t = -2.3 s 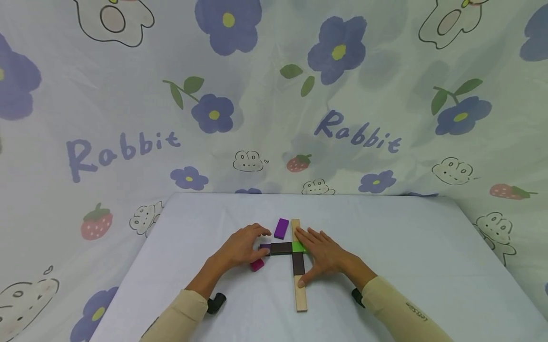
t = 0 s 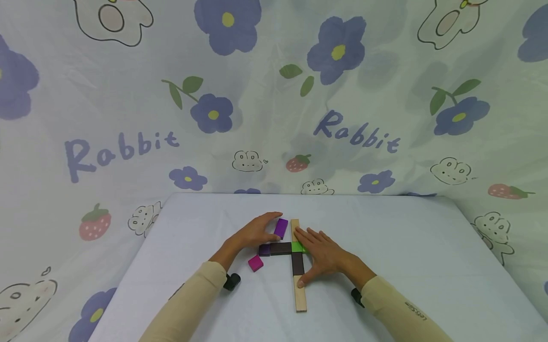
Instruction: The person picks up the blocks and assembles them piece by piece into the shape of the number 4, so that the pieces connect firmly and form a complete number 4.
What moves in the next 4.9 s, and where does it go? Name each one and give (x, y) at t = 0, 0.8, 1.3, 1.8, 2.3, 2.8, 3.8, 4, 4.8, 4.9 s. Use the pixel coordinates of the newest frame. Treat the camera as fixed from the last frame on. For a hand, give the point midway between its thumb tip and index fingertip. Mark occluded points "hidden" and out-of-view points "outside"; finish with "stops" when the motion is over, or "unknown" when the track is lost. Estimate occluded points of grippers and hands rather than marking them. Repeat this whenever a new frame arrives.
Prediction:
purple rectangular block: (281, 229) (281, 228) (281, 228) (281, 228) (280, 228) (280, 228) (275, 227) (273, 226) (266, 230) (265, 229)
left hand: (272, 227) (276, 228) (278, 228) (277, 229) (273, 230) (272, 230) (267, 228) (265, 228) (257, 231) (256, 232)

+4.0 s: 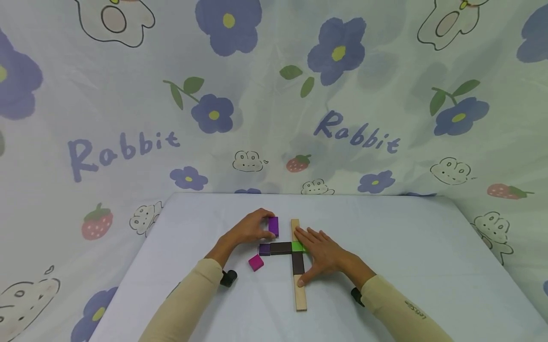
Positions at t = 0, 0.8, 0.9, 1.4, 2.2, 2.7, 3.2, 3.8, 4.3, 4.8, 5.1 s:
purple rectangular block: (273, 226) (266, 229) (265, 229) (265, 231) stops
left hand: (265, 228) (257, 231) (257, 231) (257, 234) (257, 236) (257, 237) (258, 237) (257, 235) (257, 234) (254, 243) (252, 249)

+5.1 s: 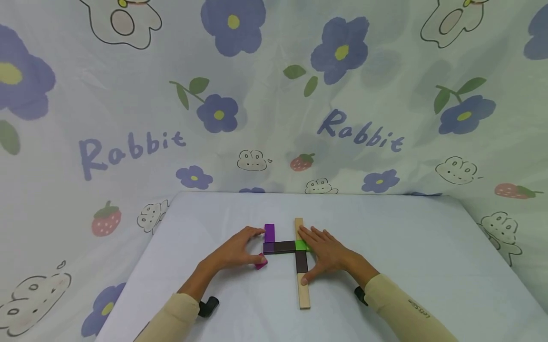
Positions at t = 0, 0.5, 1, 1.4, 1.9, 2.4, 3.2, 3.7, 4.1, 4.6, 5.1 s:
magenta square block: (261, 261) (261, 261) (261, 261) (260, 263) (259, 266) (260, 271) (262, 272) (262, 269) (264, 263) (265, 247) (263, 230)
left hand: (256, 247) (255, 258) (254, 266) (253, 267) (252, 271) (250, 272) (250, 274) (251, 272) (253, 266) (254, 249) (252, 232)

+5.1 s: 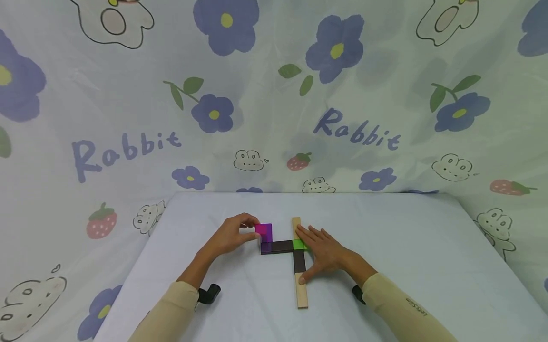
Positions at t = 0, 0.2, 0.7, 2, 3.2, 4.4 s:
magenta square block: (260, 230) (261, 223) (264, 215) (267, 217) stops
left hand: (249, 232) (249, 226) (253, 217) (256, 218) stops

